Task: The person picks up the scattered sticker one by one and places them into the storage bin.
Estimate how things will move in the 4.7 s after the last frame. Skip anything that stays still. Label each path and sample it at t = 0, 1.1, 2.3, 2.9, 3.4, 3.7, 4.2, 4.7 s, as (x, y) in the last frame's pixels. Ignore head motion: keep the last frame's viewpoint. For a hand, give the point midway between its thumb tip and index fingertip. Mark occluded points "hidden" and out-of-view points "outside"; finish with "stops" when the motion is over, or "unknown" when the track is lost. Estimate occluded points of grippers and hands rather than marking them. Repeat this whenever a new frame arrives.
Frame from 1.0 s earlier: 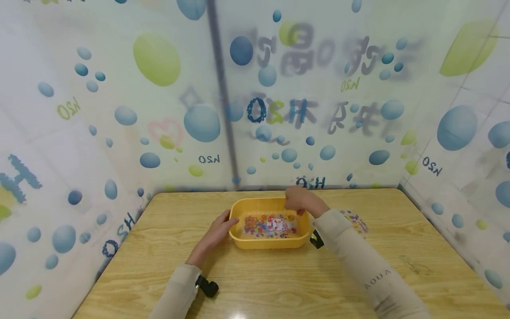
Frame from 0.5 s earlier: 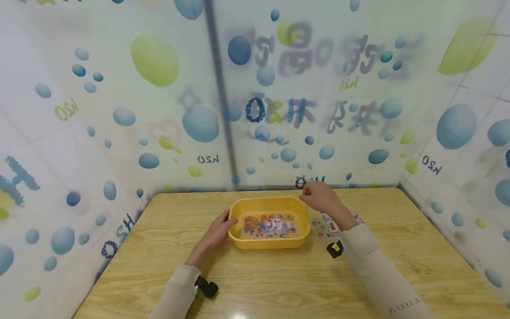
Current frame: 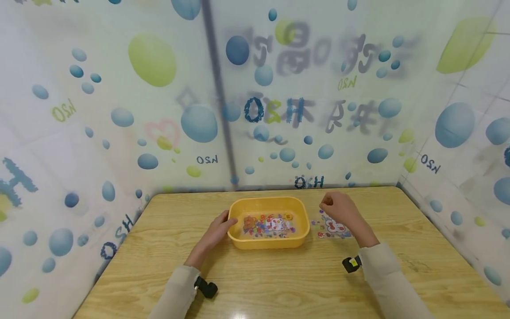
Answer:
right hand: (317, 206) (337, 217) (348, 226) (350, 222) (350, 226) (355, 220) (357, 216) (358, 207)

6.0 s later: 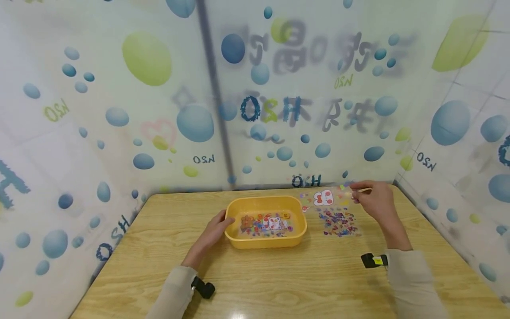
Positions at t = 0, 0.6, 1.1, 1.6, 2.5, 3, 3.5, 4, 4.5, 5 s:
clear sticker sheet with a white and red cartoon character: (324, 198) (295, 205) (275, 211) (264, 214) (262, 220) stops
right hand: (348, 190) (315, 193) (291, 199) (275, 200) (282, 207) (279, 206) (282, 215) (283, 219) (279, 217) (283, 207)

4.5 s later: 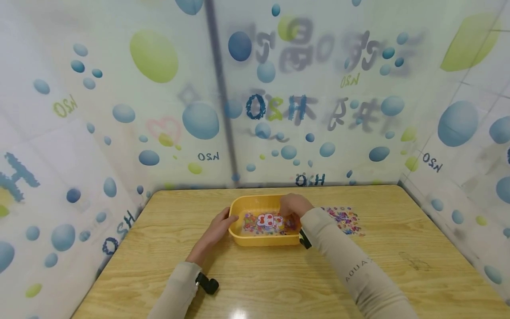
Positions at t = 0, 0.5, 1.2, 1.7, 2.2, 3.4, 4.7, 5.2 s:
right hand: (282, 215) (286, 206) (314, 204) (336, 213) (348, 216) (349, 220) (346, 216) (347, 211)

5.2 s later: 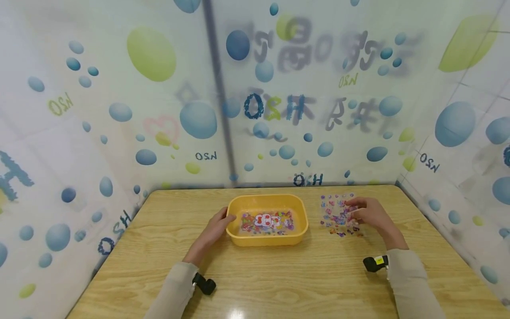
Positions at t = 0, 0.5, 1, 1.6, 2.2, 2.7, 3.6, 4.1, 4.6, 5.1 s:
clear sheet of small pink and purple stickers: (338, 210) (334, 203) (328, 198) (302, 202) (277, 205) (270, 215) (266, 222) stops
right hand: (345, 211) (343, 203) (339, 199) (311, 200) (279, 206) (270, 212) (272, 215) stops

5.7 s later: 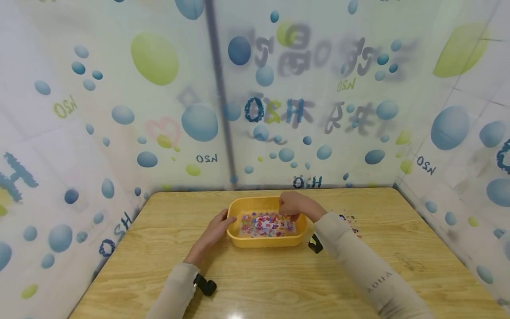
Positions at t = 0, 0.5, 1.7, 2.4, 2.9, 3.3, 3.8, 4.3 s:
clear sheet of multicolored letter and number stickers: (350, 223) (350, 223) (350, 223) (350, 223) (340, 223) stops
right hand: (277, 214) (288, 210) (324, 214) (346, 219) (346, 224) (346, 223) (349, 221) (347, 216)

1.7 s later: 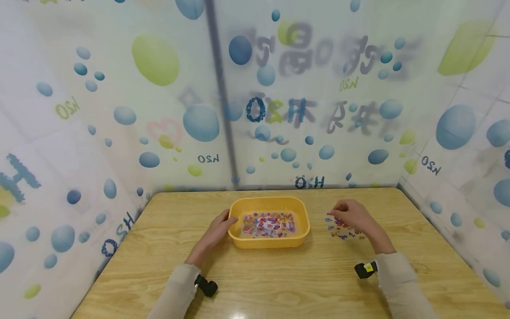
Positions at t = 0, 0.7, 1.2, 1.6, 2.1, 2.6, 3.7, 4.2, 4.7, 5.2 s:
clear sheet of multicolored letter and number stickers: (342, 227) (342, 227) (342, 225) (341, 225) (341, 225) (341, 223) (338, 207) (315, 205) (283, 213) (272, 219)
right hand: (327, 214) (349, 220) (349, 224) (348, 223) (351, 222) (350, 217) (345, 200) (322, 196) (288, 202) (273, 206)

